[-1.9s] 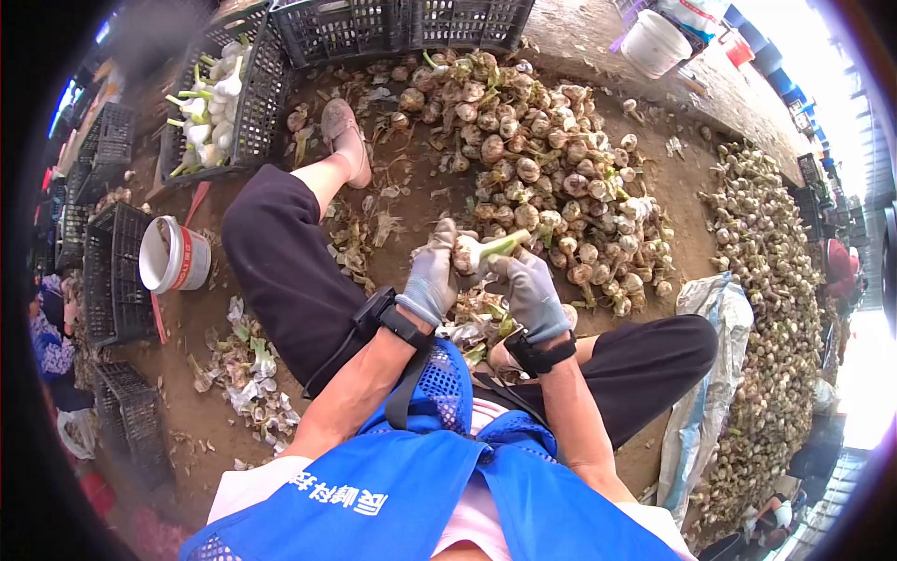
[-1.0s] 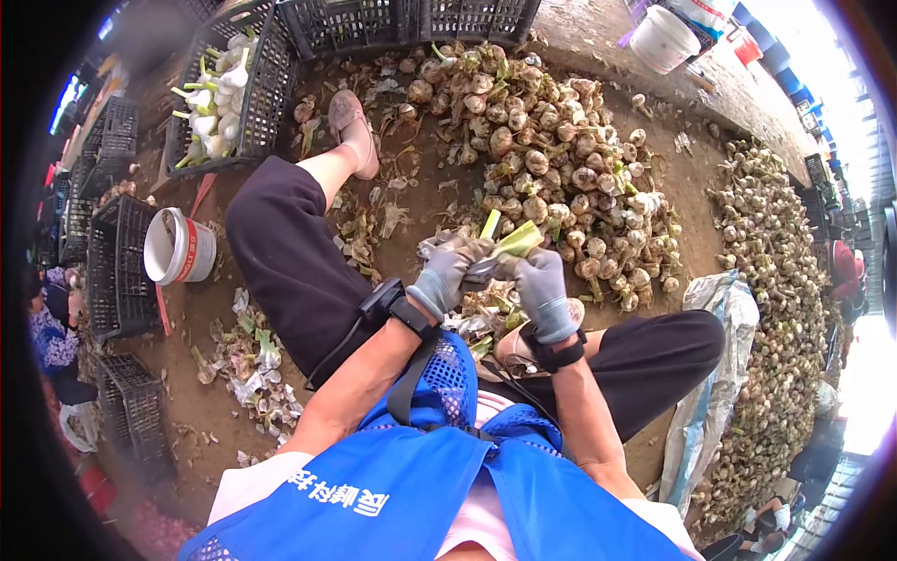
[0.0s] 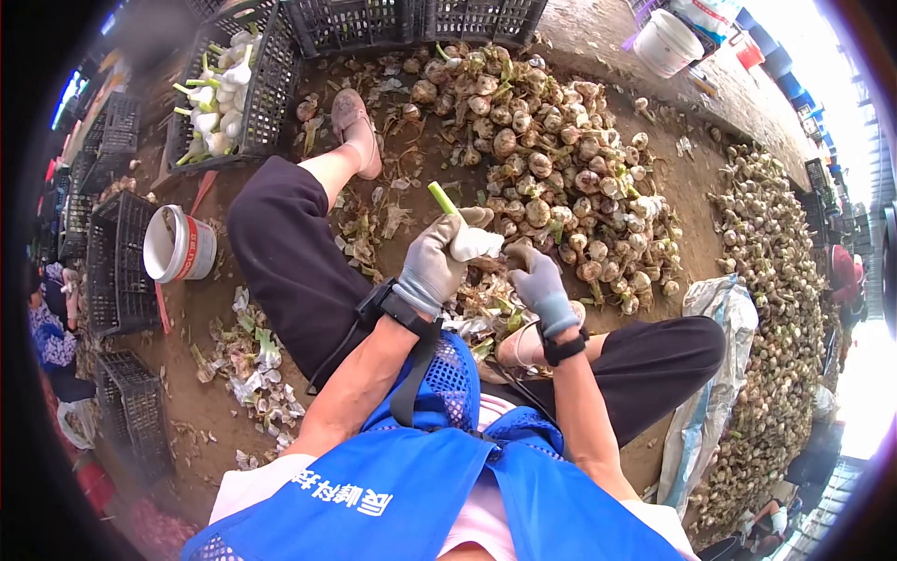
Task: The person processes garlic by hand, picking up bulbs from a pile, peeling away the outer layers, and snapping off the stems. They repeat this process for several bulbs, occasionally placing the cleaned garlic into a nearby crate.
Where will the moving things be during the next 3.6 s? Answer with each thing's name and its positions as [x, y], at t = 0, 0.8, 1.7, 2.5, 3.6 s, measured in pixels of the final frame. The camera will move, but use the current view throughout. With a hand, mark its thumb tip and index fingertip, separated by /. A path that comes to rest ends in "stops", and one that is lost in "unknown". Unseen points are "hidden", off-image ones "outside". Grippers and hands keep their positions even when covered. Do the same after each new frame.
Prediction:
garlic bulb with stem: [467, 241] [422, 183] hidden hidden hidden
garlic bulb with stem: hidden hidden [475, 215] [490, 245] [482, 250]
left hand: [448, 213]/[470, 210] [414, 226]/[429, 234] [443, 209]/[466, 211] [474, 225]/[484, 215] [459, 221]/[489, 239]
right hand: [505, 274]/[503, 253] [421, 190]/[417, 180] [479, 226]/[477, 197] [531, 258]/[511, 241] [511, 265]/[501, 257]

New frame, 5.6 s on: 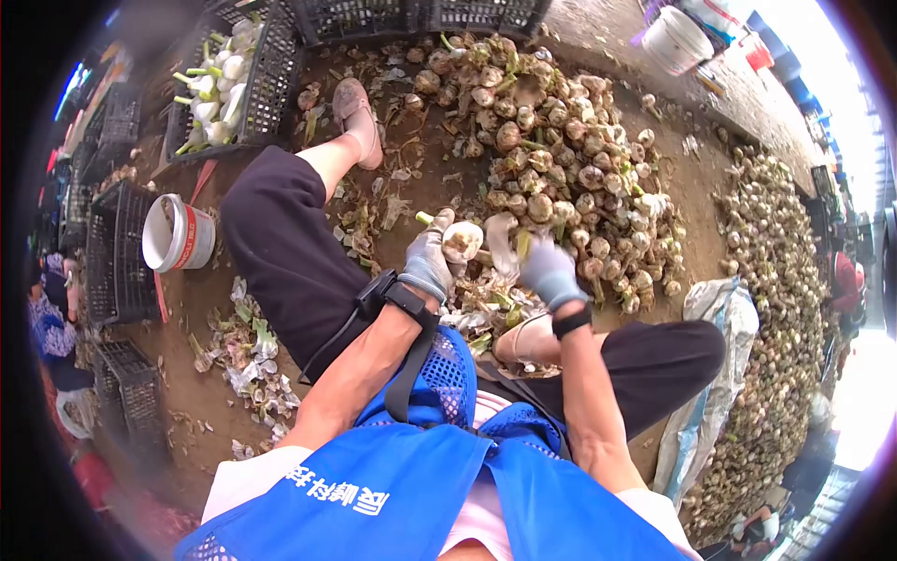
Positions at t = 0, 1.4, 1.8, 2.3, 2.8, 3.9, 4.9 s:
garlic bulb with stem: [461, 241] [319, 26] hidden hidden hidden hidden hidden
garlic bulb with stem: hidden hidden [539, 174] [492, 211] [491, 226] [473, 241] [466, 243]
left hand: [443, 212]/[458, 223] [423, 231]/[427, 229] [464, 224]/[470, 227] [489, 214]/[490, 197] [486, 221]/[484, 212] [451, 217]/[466, 236] [457, 215]/[481, 222]
right hand: [512, 249]/[510, 240] [364, 65]/[364, 49] [536, 169]/[542, 159] [522, 203]/[517, 204] [527, 221]/[514, 215] [501, 243]/[496, 237] [504, 259]/[493, 244]

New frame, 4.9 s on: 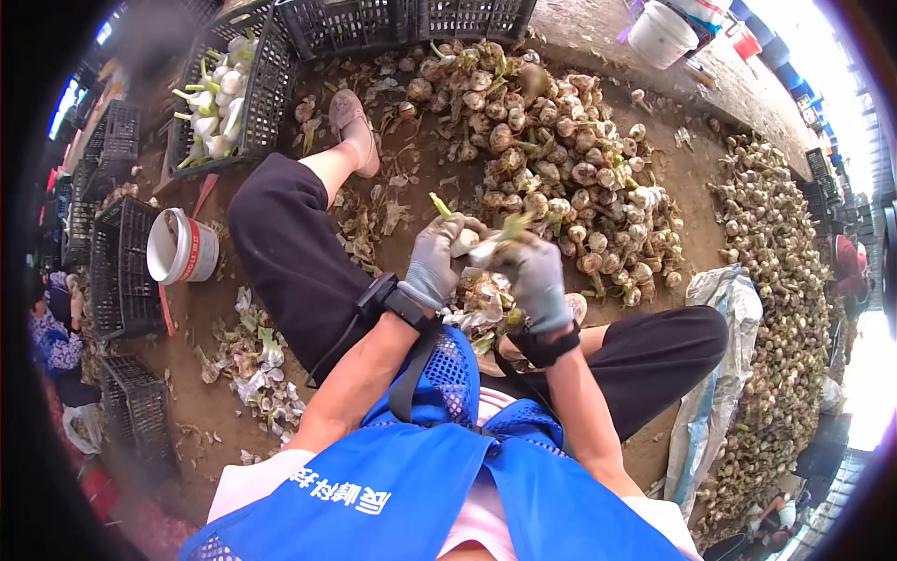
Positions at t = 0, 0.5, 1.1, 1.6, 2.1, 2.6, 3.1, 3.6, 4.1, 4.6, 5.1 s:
left hand: [453, 213]/[476, 219] [466, 225]/[481, 223] [454, 214]/[471, 217] [455, 201]/[463, 209] [461, 200]/[466, 208] [458, 226]/[463, 229] [430, 212]/[437, 212] [429, 221]/[437, 218] [457, 226]/[466, 234] [501, 231]/[503, 207] [506, 235]/[501, 216]
right hand: [500, 253]/[489, 239] [494, 241]/[485, 238] [492, 267]/[484, 259] [485, 230]/[481, 229] [485, 238]/[488, 220] [460, 254]/[468, 220] [502, 89]/[492, 85] [441, 264]/[445, 253] [490, 234]/[490, 223] [516, 225]/[510, 223] [509, 251]/[501, 250]

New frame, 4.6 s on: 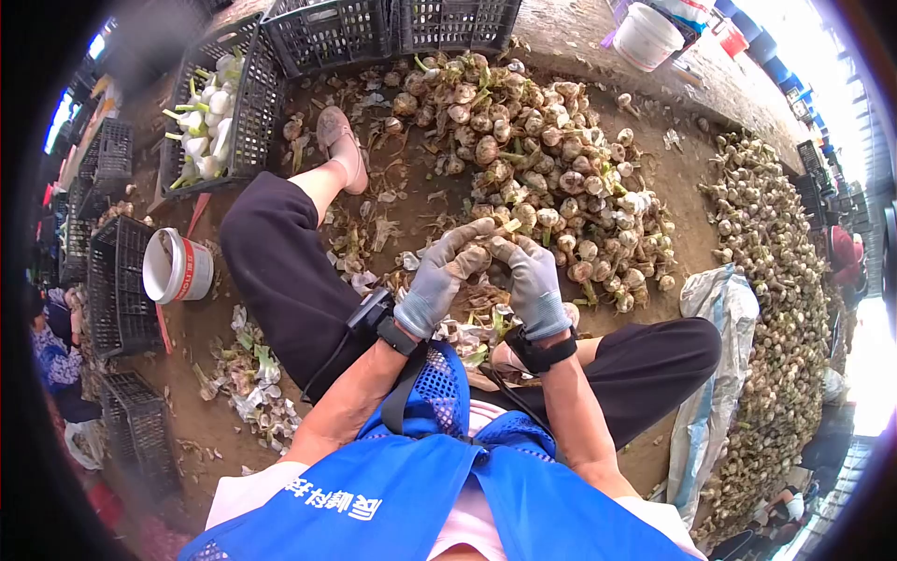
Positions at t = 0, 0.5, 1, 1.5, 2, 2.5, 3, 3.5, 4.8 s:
garlic bulb with stem: [481, 252] [477, 254] [468, 255] [467, 260] [462, 251] [461, 264] [461, 256] [452, 251] [451, 257]
left hand: [484, 247]/[486, 222] [489, 251]/[484, 232] [441, 231]/[467, 242] [451, 239]/[478, 260] [460, 232]/[465, 228] [454, 237]/[468, 242] [460, 237]/[467, 230] [442, 233]/[450, 224] [436, 222]/[453, 249]
right hand: [500, 240]/[494, 237] [494, 266]/[486, 266] [500, 257]/[487, 252] [494, 273]/[483, 261] [500, 269]/[489, 262] [499, 252]/[500, 248] [478, 267]/[482, 261] [473, 291]/[467, 280] [462, 274]/[460, 271]

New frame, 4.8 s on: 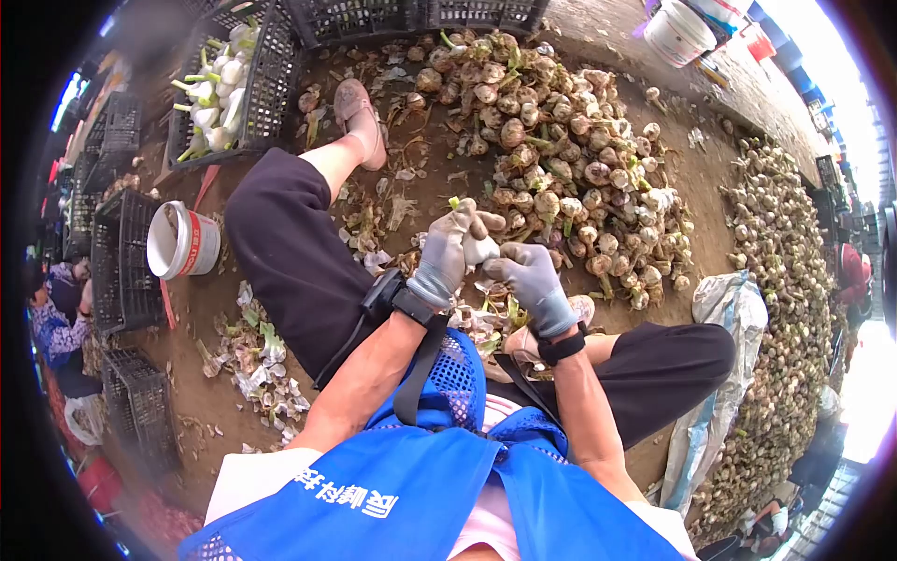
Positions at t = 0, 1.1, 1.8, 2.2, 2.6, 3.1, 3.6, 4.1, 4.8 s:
garlic bulb with stem: [476, 245] [444, 36] hidden hidden hidden hidden hidden hidden hidden
garlic bulb with stem: hidden hidden [544, 257] [497, 229] [491, 228] [491, 232] [492, 241] [495, 237] [488, 241]
left hand: [464, 208]/[479, 238] [436, 197]/[432, 192] [471, 233]/[479, 237] [480, 218]/[493, 217] [498, 232]/[501, 214] [480, 218]/[486, 220] [468, 217]/[485, 234] [503, 237]/[494, 222] [464, 213]/[488, 237]
right hand: [487, 264]/[484, 260] [477, 63]/[456, 62] [544, 251]/[549, 254] [527, 234]/[520, 224] [531, 226]/[515, 220] [522, 227]/[509, 226] [525, 234]/[511, 234] [519, 244]/[512, 229] [532, 246]/[523, 235]

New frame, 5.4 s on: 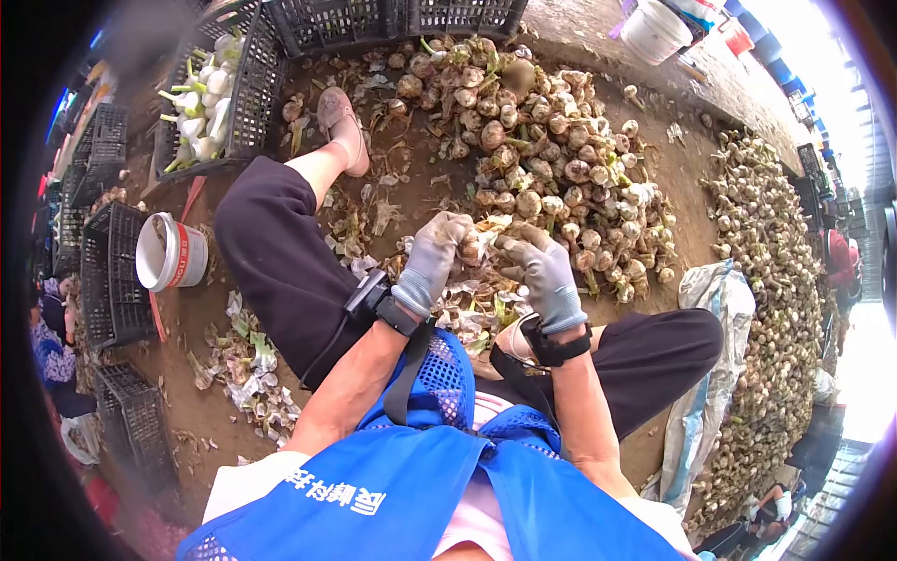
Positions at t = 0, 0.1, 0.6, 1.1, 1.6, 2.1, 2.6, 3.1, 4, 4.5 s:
garlic bulb with stem: [474, 245] [482, 243] [473, 236] [468, 247] [475, 251] [483, 233] [467, 236] [466, 236] [475, 239] [454, 227]
left hand: [459, 217]/[468, 229] [472, 224]/[475, 231] [457, 218]/[476, 224] [466, 221]/[465, 229] [470, 226]/[493, 236] [467, 211]/[497, 219] [455, 210]/[468, 210] [455, 208]/[465, 214] [488, 229]/[479, 225] [437, 205]/[462, 201]
right hand: [514, 242]/[511, 228] [504, 241]/[505, 223] [501, 237]/[491, 234] [489, 248]/[480, 242] [523, 255]/[504, 248] [520, 253]/[507, 239] [499, 235]/[494, 231] [504, 250]/[497, 239] [488, 242]/[487, 230] [495, 263]/[488, 244]

